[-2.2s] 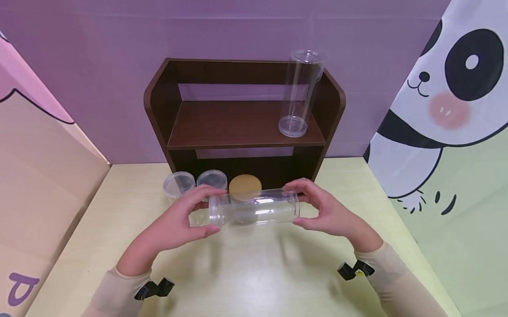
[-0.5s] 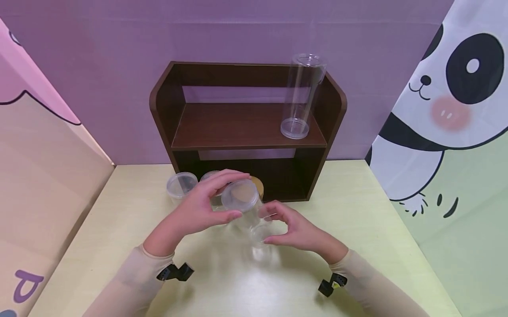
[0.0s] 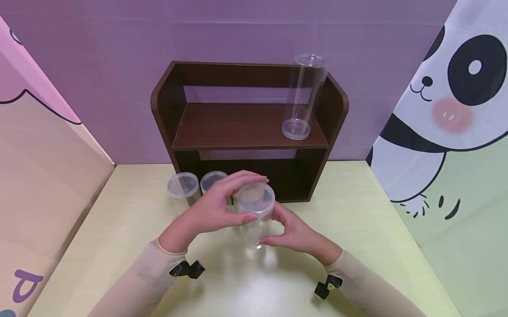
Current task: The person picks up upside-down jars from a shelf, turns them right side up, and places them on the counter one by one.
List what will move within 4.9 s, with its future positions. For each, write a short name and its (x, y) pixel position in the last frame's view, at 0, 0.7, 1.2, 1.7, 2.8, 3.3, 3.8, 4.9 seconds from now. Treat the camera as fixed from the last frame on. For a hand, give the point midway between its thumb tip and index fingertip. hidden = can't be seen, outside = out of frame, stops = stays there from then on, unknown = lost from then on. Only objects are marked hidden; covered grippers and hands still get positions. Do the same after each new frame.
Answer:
clear plastic jar with translucent lid: (255, 218) (258, 217) (276, 205) (282, 191) (278, 197) stops
left hand: (255, 198) (252, 197) (233, 192) (229, 192) (228, 193) unknown
right hand: (251, 220) (254, 220) (270, 209) (275, 198) (272, 205) (271, 204) (271, 204) (278, 201)

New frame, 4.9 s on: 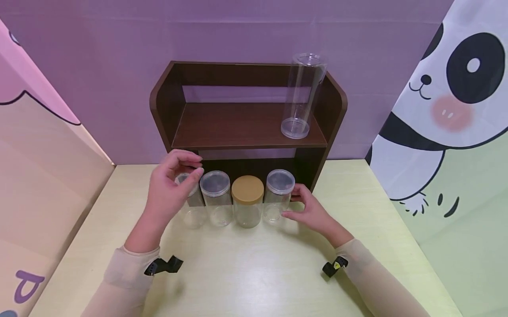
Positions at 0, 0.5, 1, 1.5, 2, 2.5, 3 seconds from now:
left hand: (196, 166) (157, 137) (162, 135) stops
right hand: (277, 200) (278, 199) (284, 197) (297, 178) (300, 142) (296, 119) (295, 109)

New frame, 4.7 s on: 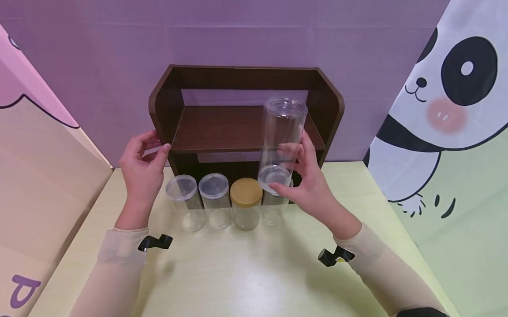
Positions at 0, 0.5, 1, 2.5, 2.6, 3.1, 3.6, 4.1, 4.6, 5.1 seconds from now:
clear plastic jar with translucent lid: (280, 147) (266, 177) (260, 193) (247, 210) (246, 211) (245, 212) (240, 210) (244, 205) (246, 200) (245, 194)
left hand: (159, 139) (160, 138) (160, 139) (240, 187) (241, 187) (242, 190) (223, 190) (208, 195) (205, 191) (204, 186)
right hand: (277, 157) (263, 187) (258, 203) (245, 218) (245, 218) (244, 219) (250, 221) (264, 211) (272, 204) (274, 200)

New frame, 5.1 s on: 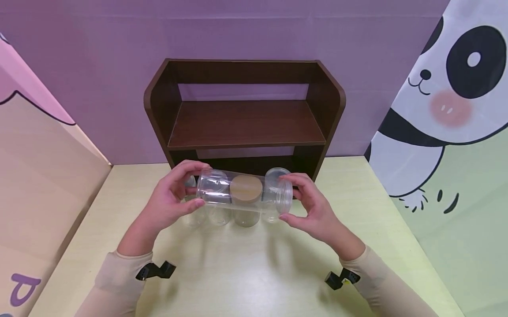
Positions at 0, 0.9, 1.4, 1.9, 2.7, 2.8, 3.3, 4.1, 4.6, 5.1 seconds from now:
clear plastic jar with translucent lid: (245, 191) (252, 191) (263, 194) (267, 208) (265, 217) (265, 217) (274, 217) (305, 209) (306, 201) (306, 194)
left hand: (203, 183) (212, 196) (227, 211) (244, 226) (253, 233) stops
right hand: (274, 197) (285, 180) (286, 177) (274, 187) (262, 197) (262, 197) (271, 195) (304, 184) (306, 178) (305, 174)

